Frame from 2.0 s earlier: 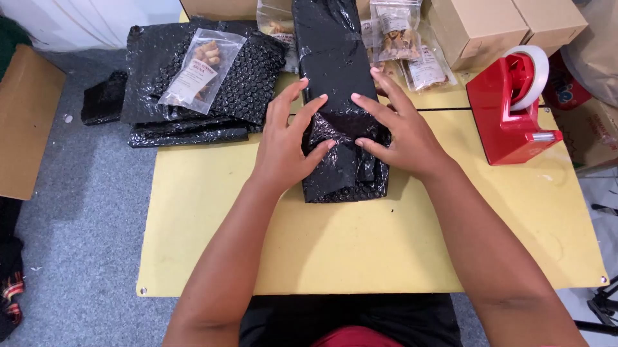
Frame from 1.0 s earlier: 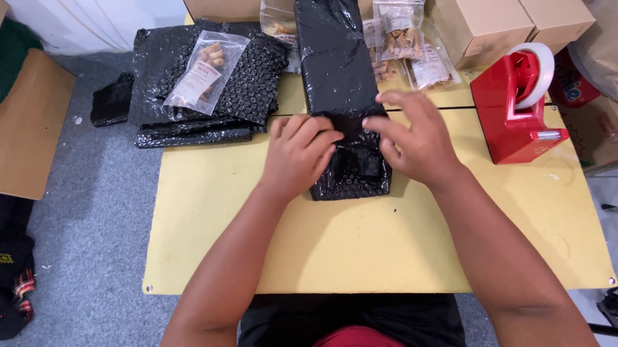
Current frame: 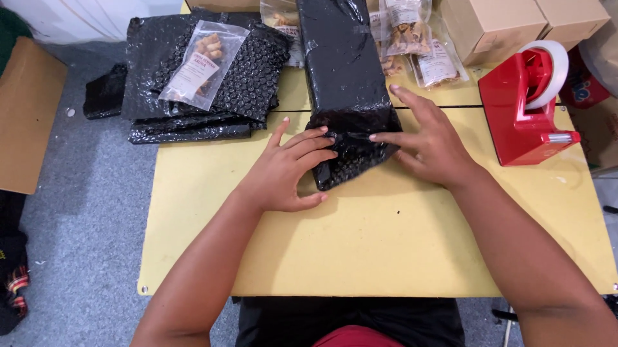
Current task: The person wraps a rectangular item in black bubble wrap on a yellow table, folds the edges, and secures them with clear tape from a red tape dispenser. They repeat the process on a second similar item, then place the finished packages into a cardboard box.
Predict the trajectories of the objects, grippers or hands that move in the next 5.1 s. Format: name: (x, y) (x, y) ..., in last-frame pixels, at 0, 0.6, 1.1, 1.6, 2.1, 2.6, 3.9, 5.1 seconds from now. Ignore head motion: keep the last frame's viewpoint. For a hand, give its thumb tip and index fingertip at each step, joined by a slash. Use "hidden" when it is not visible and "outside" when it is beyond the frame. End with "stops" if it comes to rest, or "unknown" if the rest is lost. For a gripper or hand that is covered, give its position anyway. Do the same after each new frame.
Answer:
box wrapped in black bubble wrap: (344, 69) (345, 69) (346, 70) (345, 68) (345, 69) (343, 66) (337, 62) (338, 57)
left hand: (325, 196)/(332, 158) (321, 170)/(323, 169) (322, 173)/(321, 173) (321, 164)/(311, 169) (318, 163)/(309, 165) (339, 163)/(335, 147) (324, 147)/(304, 124) (345, 140)/(343, 127)
right hand: (394, 145)/(372, 139) (394, 168)/(384, 154) (392, 160)/(396, 155) (392, 151)/(398, 151) (379, 164)/(377, 150) (383, 154)/(383, 149) (380, 128)/(383, 123) (358, 112)/(349, 88)

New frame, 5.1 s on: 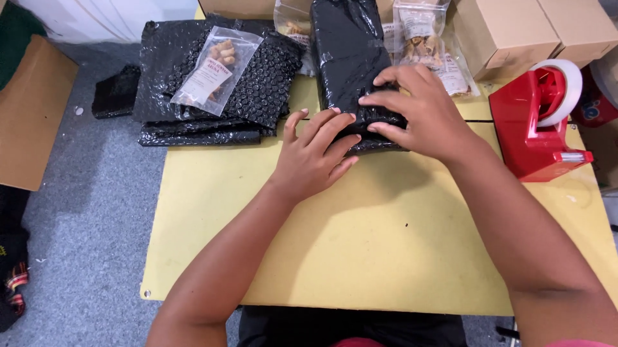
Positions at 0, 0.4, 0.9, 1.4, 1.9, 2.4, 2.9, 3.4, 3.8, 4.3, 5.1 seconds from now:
box wrapped in black bubble wrap: (353, 69) (353, 69) (353, 67) (353, 66) (355, 64) (357, 64) (357, 65) (358, 68) (359, 70) (358, 71) (368, 73)
left hand: (357, 151)/(355, 139) (358, 147)/(352, 139) (357, 143)/(349, 135) (354, 139)/(347, 127) (348, 133)/(348, 120) (351, 136)/(340, 131) (346, 132)/(341, 130) (346, 141)/(333, 113) (328, 145)/(326, 125) (336, 136)/(339, 114) (361, 123)/(352, 111)
right hand: (371, 124)/(364, 100) (376, 132)/(373, 101) (388, 139)/(386, 111) (388, 134)/(394, 127) (389, 128)/(399, 111) (396, 129)/(399, 131) (398, 127)/(399, 124) (399, 115)/(399, 111) (398, 118)/(400, 117) (394, 121)/(396, 118) (398, 127)/(408, 108)

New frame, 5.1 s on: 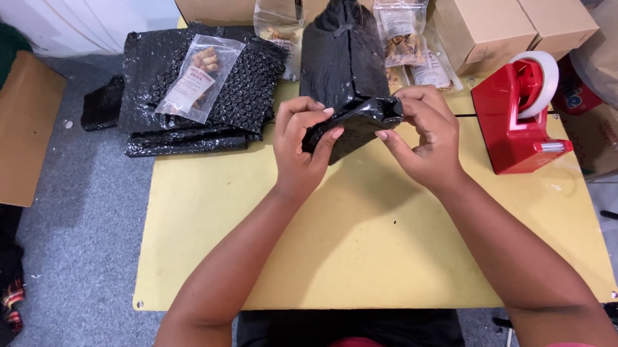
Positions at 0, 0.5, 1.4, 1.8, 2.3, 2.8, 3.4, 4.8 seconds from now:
box wrapped in black bubble wrap: (344, 75) (346, 72) (338, 72) (336, 71) (334, 71) (332, 70) (332, 67) (336, 70)
left hand: (339, 125)/(330, 113) (347, 143)/(332, 139) (344, 140)/(344, 130) (334, 138)/(340, 128) (336, 133)/(338, 111) (331, 133)/(330, 103) (342, 124)/(336, 113) (337, 127)/(348, 124)
right hand: (378, 127)/(386, 107) (373, 137)/(374, 107) (364, 133)/(370, 117) (361, 133)/(367, 120) (363, 118)/(371, 121) (366, 144)/(366, 107) (360, 136)/(356, 104) (370, 125)/(363, 128)

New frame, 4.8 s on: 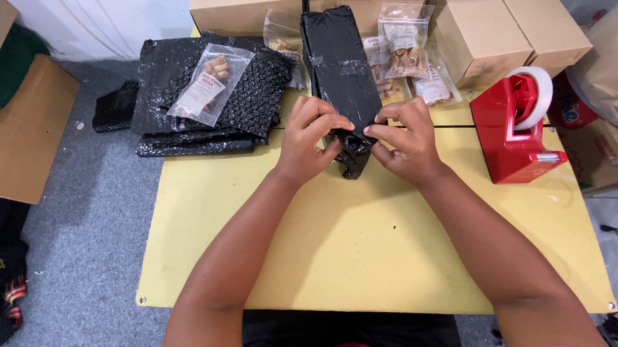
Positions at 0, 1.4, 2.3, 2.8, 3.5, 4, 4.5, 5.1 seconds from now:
box wrapped in black bubble wrap: (341, 77) (340, 80) (339, 77) (355, 76) (341, 82) (338, 81) (340, 77) (343, 77)
left hand: (341, 130)/(352, 127) (334, 135)/(348, 145) (340, 126)/(345, 118) (358, 139)/(340, 101) (326, 152)/(321, 145) (327, 148)/(320, 130) (326, 141)/(334, 128) (357, 131)/(356, 133)
right hand: (372, 130)/(365, 132) (366, 141)/(366, 139) (355, 123)/(352, 111) (402, 105)/(408, 95) (366, 143)/(367, 139) (359, 131)/(365, 129) (364, 124)/(369, 120) (381, 142)/(390, 126)

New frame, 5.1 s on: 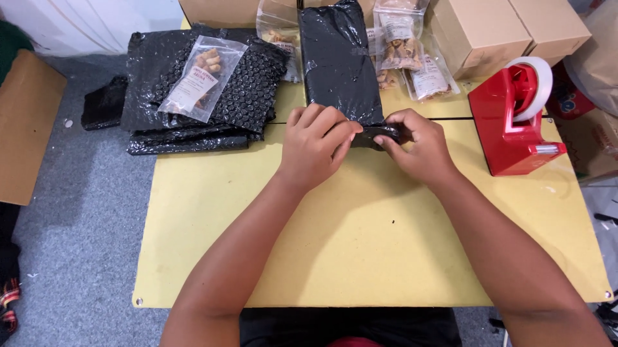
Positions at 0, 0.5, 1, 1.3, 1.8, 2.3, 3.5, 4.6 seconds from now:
box wrapped in black bubble wrap: (340, 71) (343, 70) (344, 66) (347, 67) (361, 67) (341, 73) (338, 70) (340, 66)
left hand: (355, 128)/(354, 130) (365, 128)/(367, 136) (382, 134)/(387, 124) (390, 118)/(390, 122) (393, 130)/(403, 119) (357, 132)/(345, 108) (344, 118)/(359, 120) (358, 126)/(362, 115)
right hand: (379, 138)/(388, 122) (382, 135)/(392, 125) (405, 128)/(411, 119) (405, 123)/(413, 114) (411, 116)/(425, 105) (369, 124)/(367, 108) (374, 118)/(366, 124) (381, 118)/(384, 130)

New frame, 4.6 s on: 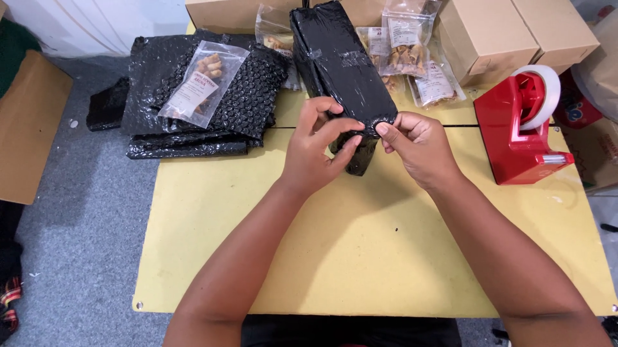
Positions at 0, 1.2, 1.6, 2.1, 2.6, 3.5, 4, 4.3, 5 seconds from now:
strip of clear tape: hidden hidden hidden hidden (559, 147) (550, 191) (372, 167) (360, 144) (361, 135)
right hand: (382, 126)/(385, 138) (370, 124)/(376, 89) (503, 102)/(499, 97) (564, 141)/(543, 147) (578, 154)/(575, 157) (555, 189)/(559, 198) (381, 165)/(375, 167) (368, 147)/(361, 146) (366, 140)/(359, 143)

